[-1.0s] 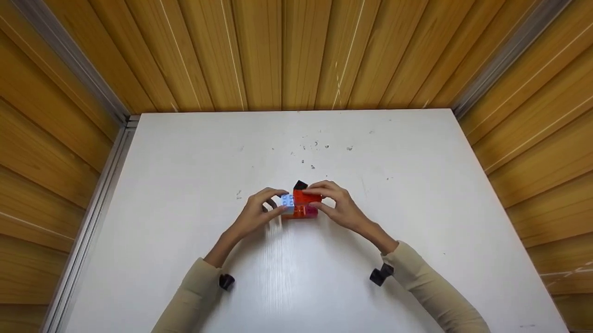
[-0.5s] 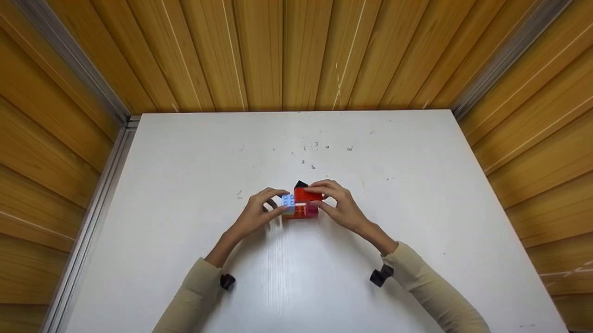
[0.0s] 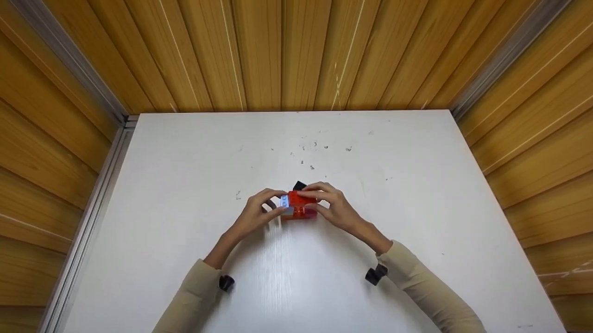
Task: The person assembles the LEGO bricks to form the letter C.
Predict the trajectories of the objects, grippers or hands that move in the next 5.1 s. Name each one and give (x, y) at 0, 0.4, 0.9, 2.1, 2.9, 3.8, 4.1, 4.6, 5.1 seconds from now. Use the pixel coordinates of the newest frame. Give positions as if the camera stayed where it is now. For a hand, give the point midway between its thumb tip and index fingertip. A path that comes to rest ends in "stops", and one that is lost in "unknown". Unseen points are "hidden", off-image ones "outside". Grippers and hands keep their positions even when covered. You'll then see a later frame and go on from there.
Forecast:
black LEGO brick: (299, 186) (299, 186) (299, 186) (297, 187) (318, 185) (330, 191) (330, 188) (323, 194) (318, 199)
left hand: (293, 206) (292, 205) (292, 206) (293, 205) (293, 204) (293, 202) (298, 193) (305, 199) (304, 199)
right hand: (306, 203) (305, 203) (308, 191) (305, 190) (325, 188) (334, 195) (335, 192) (327, 198) (322, 204)

